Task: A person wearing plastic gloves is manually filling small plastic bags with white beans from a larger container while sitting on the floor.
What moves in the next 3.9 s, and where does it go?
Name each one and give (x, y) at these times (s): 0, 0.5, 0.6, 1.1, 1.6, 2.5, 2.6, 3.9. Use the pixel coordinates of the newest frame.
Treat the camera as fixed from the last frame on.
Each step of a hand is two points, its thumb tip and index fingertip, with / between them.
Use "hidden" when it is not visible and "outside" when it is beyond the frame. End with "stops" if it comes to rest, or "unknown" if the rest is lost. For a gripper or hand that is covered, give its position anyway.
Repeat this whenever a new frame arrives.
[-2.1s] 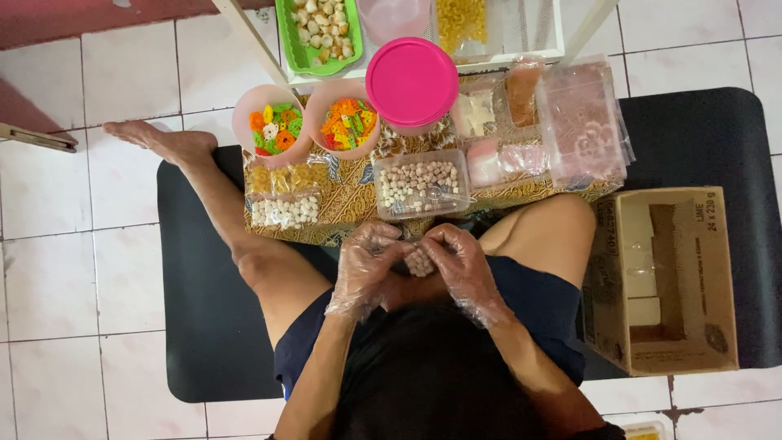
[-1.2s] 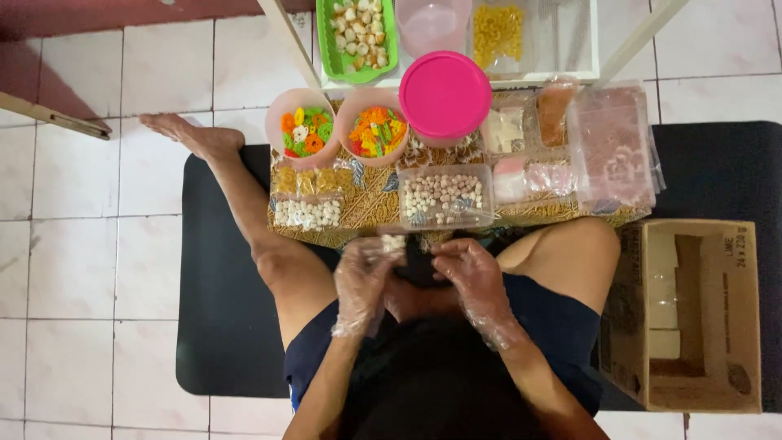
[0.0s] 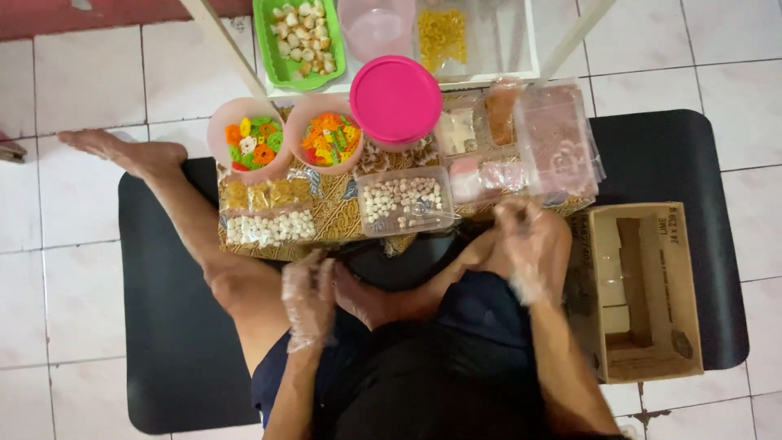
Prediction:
small plastic bag of white beans: hidden hidden hidden hidden (494, 173) (433, 232) (427, 248) (407, 253)
left hand: (335, 260)/(322, 255) (382, 276)/(373, 262) (379, 275)/(368, 260) (312, 256)/(290, 246) (301, 256)/(275, 239) (417, 261)/(393, 228) (424, 259)/(404, 230) (412, 269)/(400, 253)
right hand: (498, 205)/(498, 206) (499, 182)/(491, 161) (489, 190)/(488, 171) (489, 181)/(487, 175) (506, 169)/(502, 165) (447, 239)/(446, 246) (433, 254)/(434, 258) (410, 259)/(415, 250)

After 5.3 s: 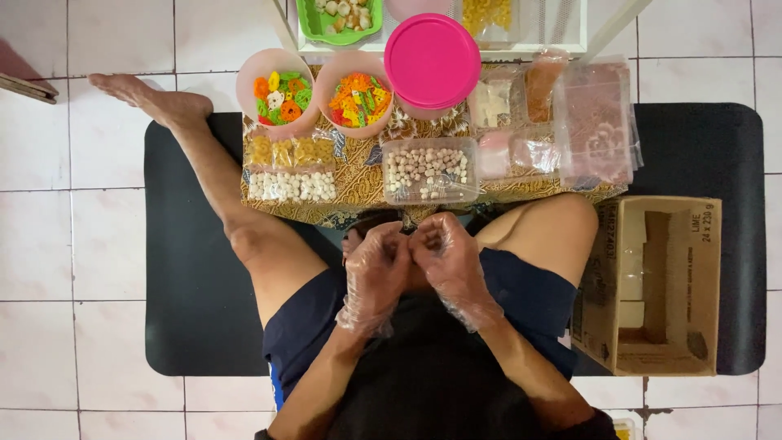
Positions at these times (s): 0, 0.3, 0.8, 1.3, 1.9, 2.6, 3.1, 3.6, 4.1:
small plastic bag of white beans: (408, 235) (409, 238) (419, 234) (417, 240) (409, 243) (379, 221) (368, 214) (379, 218) (382, 212)
small clear spoon: hidden hidden hidden hidden hidden (447, 187) (441, 179) (421, 191) (429, 186)
left hand: (403, 242)/(402, 227) (398, 232)/(392, 225) (421, 242)/(412, 234) (418, 249)/(418, 238) (417, 268)/(407, 231) (377, 232)/(378, 215) (362, 224)/(366, 209) (376, 221)/(377, 209) (389, 210)/(383, 202)
right hand: (410, 241)/(418, 231) (416, 238)/(412, 240) (419, 248)/(417, 246) (421, 248)/(422, 246) (417, 252)/(422, 252) (457, 192)/(474, 186) (467, 189)/(469, 183) (428, 192)/(423, 189) (443, 157)/(438, 158)

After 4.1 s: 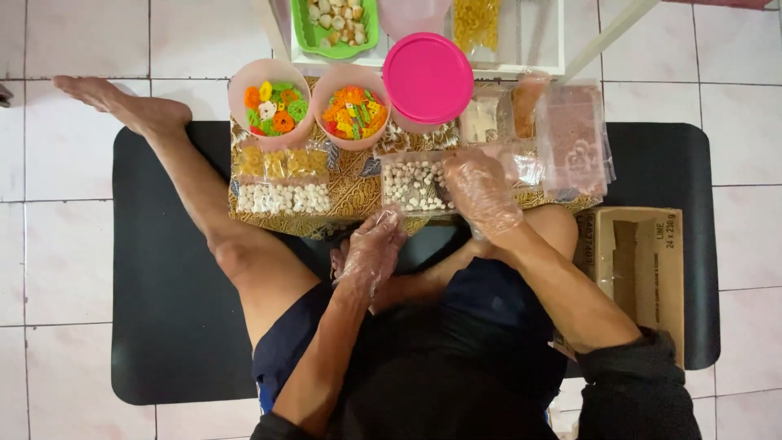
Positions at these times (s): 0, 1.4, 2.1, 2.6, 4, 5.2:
small plastic bag of white beans: (390, 218) (373, 200) (399, 193) (417, 189) (385, 187) (421, 177)
small clear spoon: (436, 192) (427, 187) (441, 180) (447, 182) (426, 179) (443, 159)
left hand: (396, 216)/(390, 208) (370, 196)/(367, 189) (399, 191)/(397, 181) (435, 198)/(422, 179) (403, 192)/(388, 174) (433, 188)/(413, 169)
right hand: (450, 164)/(445, 165) (439, 183)/(430, 180) (454, 166)/(445, 162) (463, 169)/(444, 159) (434, 161)/(433, 155) (458, 139)/(458, 134)

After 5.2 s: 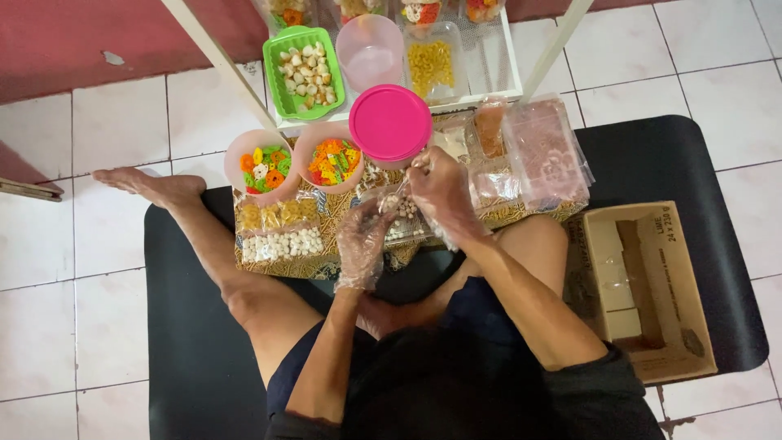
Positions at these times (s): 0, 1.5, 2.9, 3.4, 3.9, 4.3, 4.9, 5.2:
small plastic bag of white beans: (387, 205) (387, 227) (350, 237) (351, 233) (345, 232) (352, 228) (375, 216) (381, 221)
small clear spoon: (402, 187) (399, 214) (395, 210) (392, 211) (391, 212) (397, 195) (392, 197) (396, 205)
left hand: (399, 214)/(380, 200) (383, 224)/(379, 214) (371, 241)/(350, 221) (368, 237)/(349, 219) (362, 233)/(344, 215) (371, 231)/(354, 213) (385, 224)/(367, 199) (375, 223)/(370, 205)
right hand: (411, 168)/(411, 163) (411, 207)/(413, 203) (407, 188)/(401, 193) (397, 199)/(399, 195) (406, 197)/(406, 193) (405, 176)/(408, 170) (403, 183)/(406, 182) (410, 188)/(413, 185)

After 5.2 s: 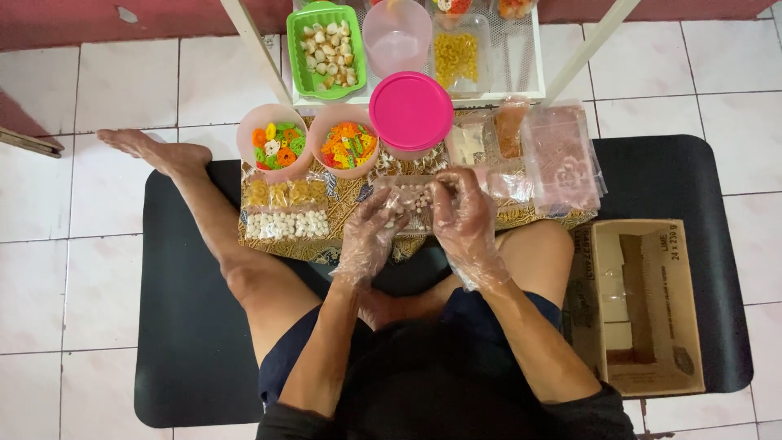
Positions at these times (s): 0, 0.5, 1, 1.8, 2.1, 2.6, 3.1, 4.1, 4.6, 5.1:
small plastic bag of white beans: (396, 210) (398, 209) (395, 215) (396, 222) (397, 223) (394, 225) (392, 223) (357, 223) (358, 225) (365, 223)
small clear spoon: (418, 196) (420, 195) (416, 203) (412, 209) (414, 207) (417, 211) (413, 215) (424, 201) (407, 202) (416, 193)
left hand: (389, 212)/(385, 193) (395, 215)/(389, 198) (398, 220)/(390, 202) (392, 220)/(389, 203) (386, 220)/(389, 205) (385, 220)/(386, 204) (389, 221)/(385, 204) (374, 232)/(357, 207) (374, 232)/(360, 211) (379, 232)/(363, 209)
right hand: (434, 179)/(438, 177) (441, 184)/(440, 179) (434, 190)/(431, 187) (428, 199)/(427, 197) (429, 200)/(427, 198) (435, 200)/(434, 196) (428, 210)/(428, 204) (436, 189)/(438, 187) (404, 196)/(406, 195) (426, 178)/(430, 174)

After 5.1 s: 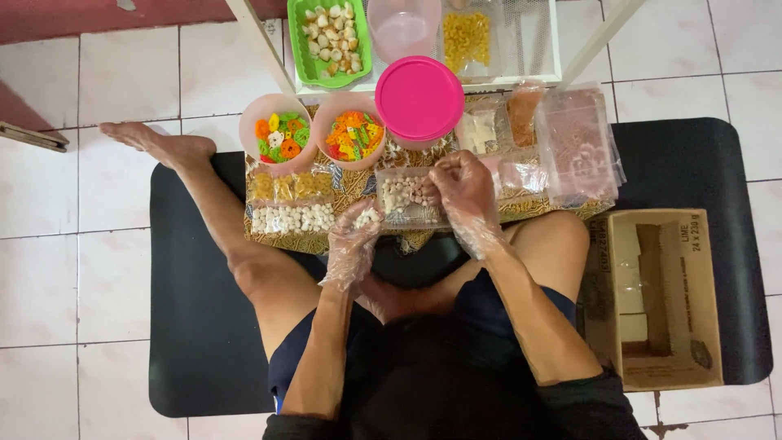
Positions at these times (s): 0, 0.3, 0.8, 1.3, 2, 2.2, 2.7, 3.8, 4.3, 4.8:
small plastic bag of white beans: (367, 218) (379, 215) (391, 215) (394, 218) (396, 218) (397, 218) (400, 218) (396, 216) stops
small clear spoon: (419, 187) (408, 192) (414, 199) (414, 206) (417, 212) (416, 212) (421, 213) (415, 222) (422, 217) (424, 211)
left hand: (381, 227)/(365, 203) (393, 226)/(376, 199) (389, 218)/(383, 198) (392, 216)/(389, 199) (391, 214)/(387, 199) (396, 213)/(391, 197) (395, 216)/(390, 198) (399, 221)/(390, 200) (401, 223)/(387, 201) (406, 222)/(390, 198)
right hand: (429, 171)/(434, 167) (422, 178)/(426, 175) (429, 190)/(435, 190) (426, 201)/(433, 201) (431, 208)/(439, 207) (427, 208)/(433, 208) (439, 211)/(444, 206) (433, 215)/(436, 214) (444, 211)/(447, 212) (441, 207)/(445, 206)

